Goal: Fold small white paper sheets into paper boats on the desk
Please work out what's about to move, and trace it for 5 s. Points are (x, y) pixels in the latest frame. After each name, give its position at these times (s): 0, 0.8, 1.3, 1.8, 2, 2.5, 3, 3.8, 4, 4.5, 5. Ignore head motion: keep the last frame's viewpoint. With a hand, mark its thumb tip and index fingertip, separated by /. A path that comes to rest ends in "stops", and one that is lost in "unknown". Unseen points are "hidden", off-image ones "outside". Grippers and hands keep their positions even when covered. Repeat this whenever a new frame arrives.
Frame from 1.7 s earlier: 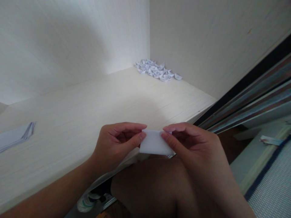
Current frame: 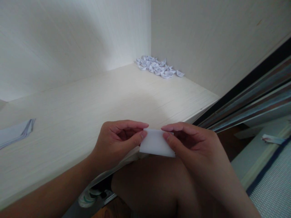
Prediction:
small folded white paper: (157, 142) (158, 145) (156, 145) (155, 147) (157, 143) (153, 142) (158, 136) (157, 131) (158, 131) (156, 131) (154, 129)
left hand: (147, 133)/(150, 128) (149, 136)/(152, 127) (148, 135)/(151, 126) (151, 139)/(153, 127) (151, 139)/(153, 126) (154, 146)/(155, 127) (154, 142)/(155, 130) (151, 132)/(144, 140) (151, 131)/(145, 139) (153, 132)/(146, 142) (153, 135)/(145, 142)
right hand: (162, 133)/(159, 132) (160, 133)/(159, 141) (160, 133)/(158, 141) (158, 133)/(158, 144) (160, 132)/(158, 141) (157, 133)/(154, 140) (163, 128)/(162, 133) (166, 125)/(163, 128) stops

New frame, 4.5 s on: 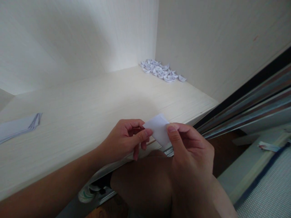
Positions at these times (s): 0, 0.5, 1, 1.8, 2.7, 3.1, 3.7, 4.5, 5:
small folded white paper: (160, 130) (158, 129) (160, 128) (160, 127) (163, 123) (158, 119) (157, 147) (150, 133) (156, 126)
left hand: (156, 131)/(149, 140) (156, 133)/(148, 140) (158, 138)/(150, 143) (158, 143)/(149, 149) (153, 133)/(148, 140) (144, 117)/(142, 124) (152, 134)/(153, 139) (142, 119)/(140, 126) (143, 118)/(142, 123)
right hand: (169, 125)/(165, 127) (169, 125)/(165, 129) (170, 125)/(167, 129) (170, 125)/(169, 129) (169, 122)/(167, 131) (159, 123)/(160, 130) (157, 135)/(162, 125) (171, 126)/(172, 122) (161, 128)/(160, 125)

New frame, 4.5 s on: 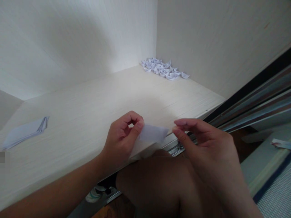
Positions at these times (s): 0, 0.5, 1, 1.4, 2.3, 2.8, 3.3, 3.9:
small folded white paper: (152, 134) (158, 127) (157, 133) (158, 132) (162, 129) (160, 129) (160, 131) (160, 132)
left hand: (144, 120)/(142, 127) (145, 119)/(144, 124) (155, 130)/(150, 127) (155, 130)/(151, 127) (156, 135)/(154, 130) (153, 130)/(152, 121) (154, 130)/(154, 124) (156, 132)/(156, 126)
right hand: (175, 125)/(175, 121) (164, 128)/(163, 125) (169, 130)/(166, 116) (165, 140)/(159, 140) (164, 132)/(167, 134) (163, 130)/(170, 119) (162, 130)/(163, 123) (163, 131)/(164, 124)

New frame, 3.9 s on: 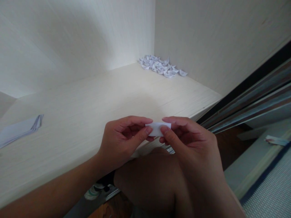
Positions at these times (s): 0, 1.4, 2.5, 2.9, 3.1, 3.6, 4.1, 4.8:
small folded white paper: (158, 129) (160, 142) (160, 136) (160, 136) (160, 136) (160, 138) (157, 141) (159, 137)
left hand: (154, 129)/(154, 123) (158, 139)/(162, 133) (157, 132)/(158, 133) (157, 133)/(159, 133) (157, 133)/(159, 133) (159, 134)/(161, 135) (158, 134)/(157, 138) (157, 134)/(155, 140)
right hand: (160, 127)/(161, 120) (160, 132)/(158, 141) (161, 130)/(161, 137) (161, 130)/(160, 136) (160, 130)/(159, 136) (160, 132)/(159, 139) (159, 134)/(158, 144) (161, 130)/(160, 138)

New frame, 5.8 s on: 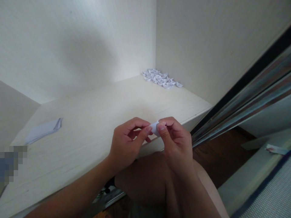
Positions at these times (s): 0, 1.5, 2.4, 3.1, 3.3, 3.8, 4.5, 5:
small folded white paper: (155, 128) (151, 146) hidden hidden hidden hidden hidden (108, 119)
left hand: (152, 127)/(153, 129) (154, 145)/(147, 153) outside unknown
right hand: (158, 123)/(157, 128) (154, 135)/(151, 141) unknown

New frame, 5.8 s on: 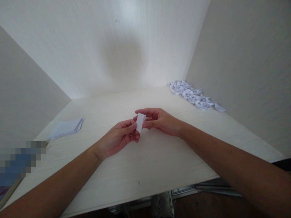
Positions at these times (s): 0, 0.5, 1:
left hand: (138, 124)/(139, 127) (138, 125)/(142, 125) (145, 128)/(138, 125)
right hand: (141, 126)/(134, 113) (143, 124)/(134, 114) (141, 126)/(137, 119)

